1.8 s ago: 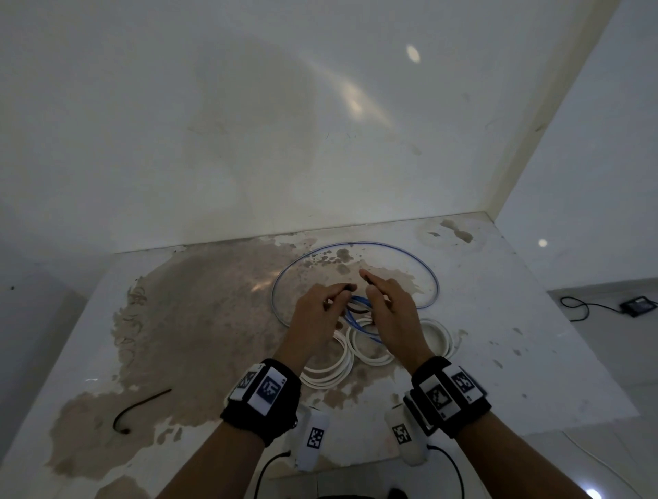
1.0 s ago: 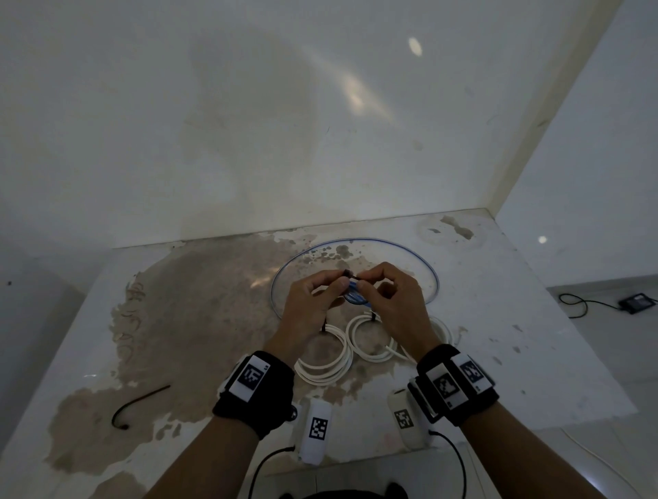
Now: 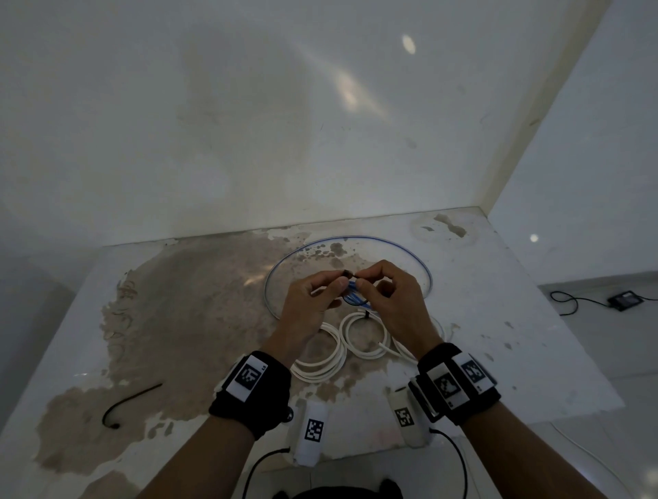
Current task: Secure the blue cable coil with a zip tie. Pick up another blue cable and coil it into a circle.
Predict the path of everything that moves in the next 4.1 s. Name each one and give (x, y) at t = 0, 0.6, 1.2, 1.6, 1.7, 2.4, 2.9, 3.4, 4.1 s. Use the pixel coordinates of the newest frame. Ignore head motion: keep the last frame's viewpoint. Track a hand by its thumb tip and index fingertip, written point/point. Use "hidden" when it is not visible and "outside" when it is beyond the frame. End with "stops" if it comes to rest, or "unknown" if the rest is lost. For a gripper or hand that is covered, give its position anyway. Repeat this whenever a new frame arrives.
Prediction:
blue cable coil: (356, 295) (365, 307) (371, 296) (371, 299) (374, 297) (421, 321) (418, 309) (415, 298) (497, 320)
black zip tie: (349, 275) (359, 284) (368, 275) (372, 281) (374, 280) (413, 286) (373, 280) (394, 270) (472, 332)
left hand: (343, 280)/(347, 273) (355, 289)/(359, 283) (352, 274)/(357, 271) (362, 277)/(364, 280) (362, 270)/(362, 277) (269, 188)/(271, 199) (389, 281)/(385, 309) (397, 266)/(394, 295) (389, 347)/(397, 354)
right hand: (360, 280)/(360, 282) (371, 286)/(365, 286) (375, 278)/(378, 274) (375, 280)/(373, 272) (376, 281)/(371, 271) (422, 304)/(419, 305) (391, 297)/(387, 295) (405, 287)/(405, 285) (482, 343)/(483, 340)

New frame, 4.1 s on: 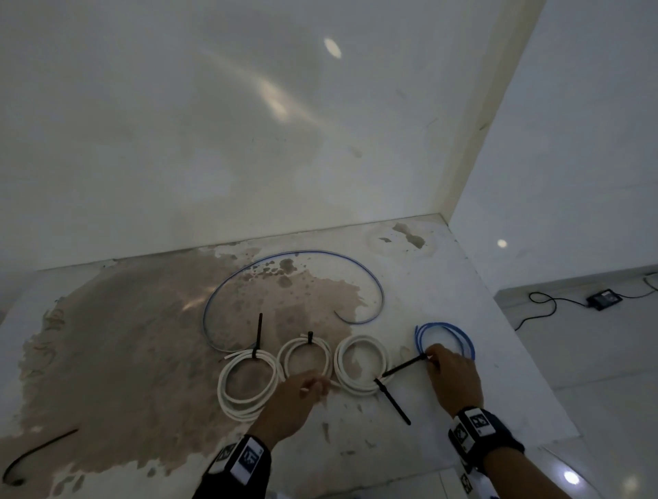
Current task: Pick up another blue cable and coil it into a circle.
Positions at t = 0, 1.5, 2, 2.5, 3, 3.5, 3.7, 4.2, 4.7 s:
blue cable coil: (445, 343) (429, 359) stops
blue cable: (294, 252) (358, 233) (298, 173) (301, 213) (295, 224) (253, 198) (231, 189) (235, 238) (281, 245)
left hand: (320, 382)/(330, 389) (261, 165)/(272, 197) (85, 97)/(104, 84) (222, 184)/(247, 197) (228, 199)/(233, 230) (148, 169)/(153, 179) (110, 162)/(118, 168) (182, 183)/(211, 203) (239, 225)/(243, 261)
right hand: (431, 368)/(430, 365) (323, 196)/(323, 199) (340, 207)/(330, 216) (262, 212)/(255, 198) (278, 192)/(271, 201) (305, 259)/(292, 258) (310, 289)/(296, 289) (233, 303)/(219, 312) (275, 250)/(270, 244)

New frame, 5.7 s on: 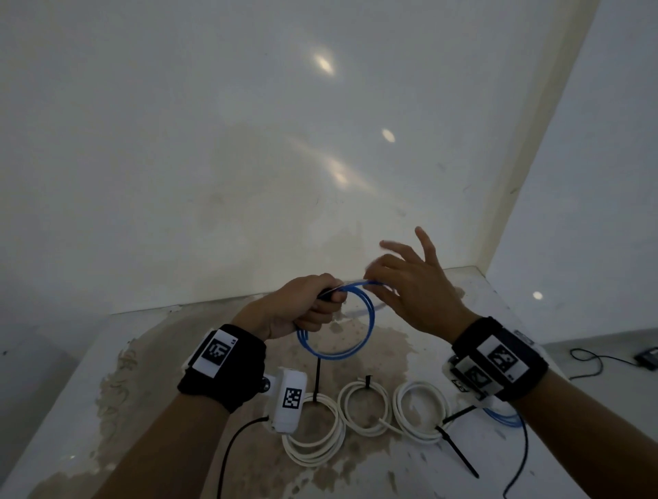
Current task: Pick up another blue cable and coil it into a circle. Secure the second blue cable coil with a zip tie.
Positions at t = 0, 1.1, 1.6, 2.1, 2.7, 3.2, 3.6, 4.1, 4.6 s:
blue cable: (336, 322) (324, 279) (320, 281) (320, 289) (325, 305) (303, 344) (277, 404) (257, 413) (284, 399)
black zip tie: hidden (110, 487) (110, 487) (110, 487) (110, 487) (110, 487) (101, 488) (104, 497) (144, 432)
left hand: (337, 281)/(334, 301) (290, 260)/(300, 282) (294, 258)/(299, 277) (298, 263)/(307, 276) (305, 280)/(317, 299) (285, 321)/(301, 344) (131, 478)/(122, 473) outside (163, 435)/(157, 434)
right hand: (370, 287)/(372, 286) (350, 298)/(337, 298) (343, 301)/(339, 302) (335, 316)/(335, 315) (317, 329)/(311, 336) (296, 366)/(303, 390) (282, 396)/(297, 419) (263, 401)/(275, 425) (290, 386)/(299, 412)

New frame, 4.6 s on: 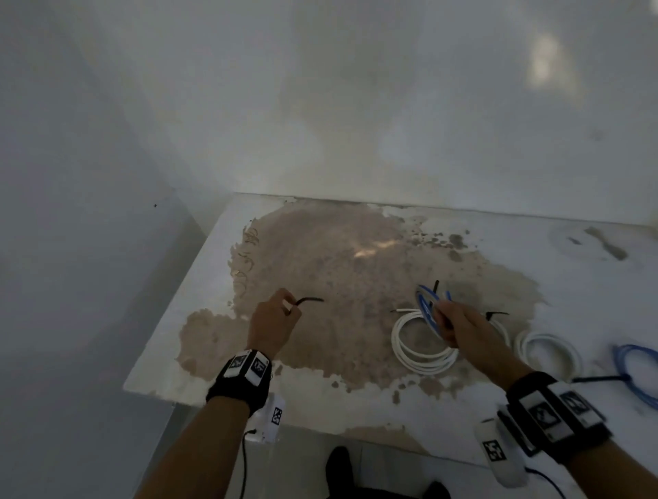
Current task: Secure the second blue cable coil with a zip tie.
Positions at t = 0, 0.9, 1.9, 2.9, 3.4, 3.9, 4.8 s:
blue cable: (432, 310) (528, 279) (539, 286) (542, 297) (548, 292) (550, 297) (549, 278)
black zip tie: (303, 300) (621, 276) (591, 286) outside outside outside outside
left hand: (298, 307)/(293, 305) (520, 280)/(499, 296) (513, 257)/(495, 278) (519, 245)/(535, 242) (531, 251)/(550, 229) (547, 248)/(553, 250) (542, 240)/(547, 235)
right hand: (440, 300)/(449, 327) (533, 281)/(517, 309) (568, 270)/(534, 276) (573, 264)/(539, 293) (580, 257)/(547, 247) (575, 258)/(553, 248) (583, 246)/(575, 224)

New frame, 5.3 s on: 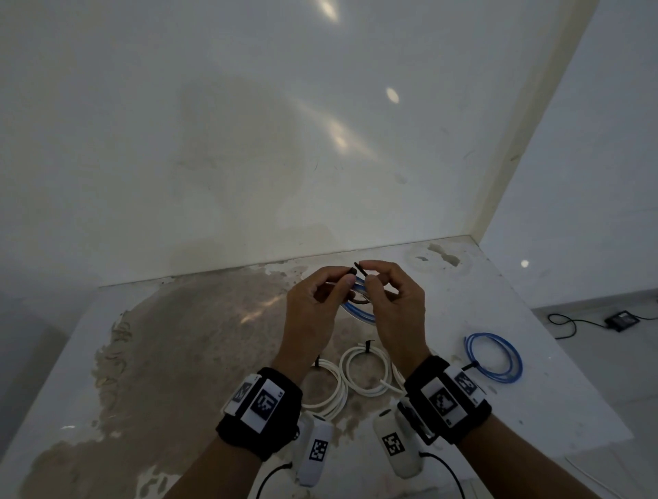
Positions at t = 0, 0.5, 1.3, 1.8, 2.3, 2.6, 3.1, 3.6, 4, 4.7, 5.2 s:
blue cable: (359, 301) (355, 303) (359, 296) (360, 301) (361, 302) (363, 298) (364, 298) (363, 286) (370, 281) (376, 267) (369, 309)
left hand: (347, 278)/(354, 272) (346, 275)/(351, 269) (348, 273)/(353, 266) (348, 277)/(355, 269) (349, 276)/(352, 273) (349, 273)/(351, 273) (345, 271)/(349, 278) (333, 255)/(342, 264) (352, 260)/(360, 279) (353, 259)/(355, 282) (344, 252)/(346, 279)
right hand: (373, 276)/(364, 269) (377, 270)/(356, 259) (375, 268)/(365, 271) (370, 270)/(364, 270) (371, 277)/(365, 275) (367, 277)/(364, 271) (361, 277)/(361, 271) (367, 277)/(365, 272) (367, 275)/(368, 268) (374, 276)/(375, 274) (367, 285)/(363, 282)

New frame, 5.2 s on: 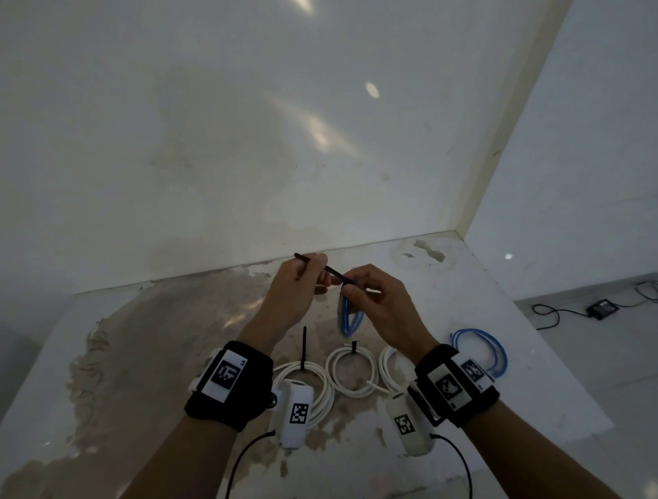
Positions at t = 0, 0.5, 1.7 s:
blue cable: (351, 313) (365, 320) (443, 335)
black zip tie: (327, 269) (336, 273) (431, 375)
left hand: (323, 255)/(325, 282) (333, 256)/(335, 287) (278, 463)/(266, 450)
right hand: (348, 287)/(344, 284) (352, 293)/(351, 293) (446, 358)/(434, 345)

